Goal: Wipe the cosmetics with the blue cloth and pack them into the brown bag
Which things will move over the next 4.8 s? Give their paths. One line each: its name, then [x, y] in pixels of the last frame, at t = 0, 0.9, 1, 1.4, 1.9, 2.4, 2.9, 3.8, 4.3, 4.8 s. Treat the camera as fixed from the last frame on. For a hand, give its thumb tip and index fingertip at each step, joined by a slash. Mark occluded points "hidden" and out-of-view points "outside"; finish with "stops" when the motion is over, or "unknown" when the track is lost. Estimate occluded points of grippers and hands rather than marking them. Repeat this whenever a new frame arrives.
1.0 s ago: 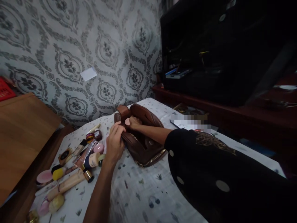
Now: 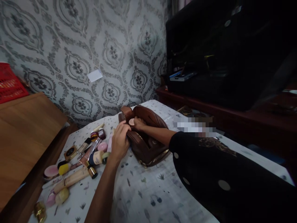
blue cloth: hidden hidden hidden hidden [118, 150] [117, 162] [92, 148] [95, 146] [108, 140] hidden
dark red bottle with white cap: [102, 134] [102, 134] [102, 134] [102, 134] [102, 134] [102, 134] [102, 134] [102, 130] [116, 157] [119, 156]
left hand: [125, 135]/[132, 132] [124, 138]/[132, 133] [124, 138]/[132, 133] [124, 137]/[134, 130] [115, 148]/[121, 139] [112, 163]/[117, 161] [94, 133]/[93, 134] [104, 131]/[101, 124] [108, 138]/[110, 137] [102, 130]/[100, 128]

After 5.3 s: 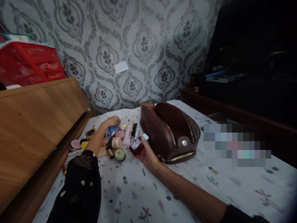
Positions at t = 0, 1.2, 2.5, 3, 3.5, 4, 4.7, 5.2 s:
blue cloth: hidden hidden hidden [122, 167] [127, 163] [131, 161] [130, 159] [131, 157]
dark red bottle with white cap: [137, 145] [135, 147] [135, 146] [135, 146] [136, 148] [136, 152] [136, 154] [134, 150]
right hand: [140, 136]/[135, 140] [136, 141]/[134, 142] [136, 140]/[134, 141] [138, 139]/[135, 141] [142, 136]/[132, 142] [138, 140]/[131, 146] [137, 143]/[133, 141] [133, 146]/[132, 142]

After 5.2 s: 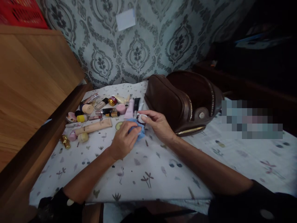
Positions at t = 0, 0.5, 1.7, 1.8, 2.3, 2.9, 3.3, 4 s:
blue cloth: [138, 128] [133, 139] [137, 139] [135, 141] [131, 134] [121, 128] [126, 130] [131, 136]
dark red bottle with white cap: [141, 121] [140, 123] [144, 125] [143, 125] [142, 123] [134, 125] [139, 122] hidden
left hand: [138, 133]/[143, 131] [132, 132]/[136, 132] [139, 136]/[141, 138] [137, 135]/[139, 138] [128, 123]/[131, 120] [120, 115]/[123, 119] [127, 122]/[125, 121] [138, 138]/[137, 132]
right hand: [141, 117]/[138, 113] [140, 118]/[137, 114] [140, 117]/[145, 119] [140, 117]/[144, 120] [148, 112]/[147, 116] [143, 117]/[141, 115] [142, 117]/[138, 119] [130, 143]/[129, 139]

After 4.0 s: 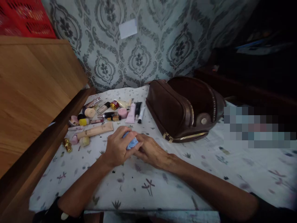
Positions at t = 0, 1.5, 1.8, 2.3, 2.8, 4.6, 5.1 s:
brown leather cosmetics bag: [185, 110] [185, 110] [190, 113] [190, 112] [189, 111] [169, 118] [170, 119]
blue cloth: [131, 142] hidden [179, 113] [177, 113] [176, 114] hidden hidden
dark red bottle with white cap: hidden [243, 93] [210, 77] [179, 86] hidden hidden hidden
right hand: [131, 149]/[130, 144] [267, 81]/[241, 73] [217, 66]/[211, 62] [181, 83]/[177, 79] [173, 84]/[168, 82] [181, 83]/[176, 84] [167, 85]/[163, 85]

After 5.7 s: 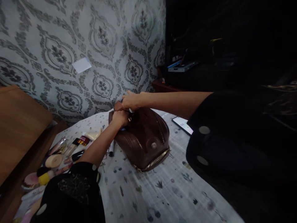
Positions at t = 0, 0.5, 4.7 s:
blue cloth: [123, 129] hidden [125, 121]
left hand: [128, 123]/[128, 119] [128, 123]/[127, 119] [124, 115]/[127, 113]

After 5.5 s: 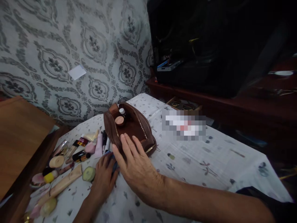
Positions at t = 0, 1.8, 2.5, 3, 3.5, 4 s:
blue cloth: [112, 161] [86, 170] [86, 165] [89, 152] [80, 164] [78, 183]
small jar with green lid: [89, 174] [88, 176] [92, 169] [97, 163] [97, 163] hidden
small round pink jar: [90, 149] [90, 149] [90, 149] [90, 147] [85, 154] [89, 174]
left hand: [115, 167]/[117, 158] [82, 165]/[85, 162] [83, 161]/[85, 157] [93, 151]/[88, 146] [86, 161]/[83, 150] [84, 177]/[87, 167]
right hand: [120, 160]/[114, 144] [91, 181]/[89, 170] [94, 173]/[96, 165] [100, 166]/[99, 159] [101, 166]/[99, 158] [91, 183]/[90, 167]

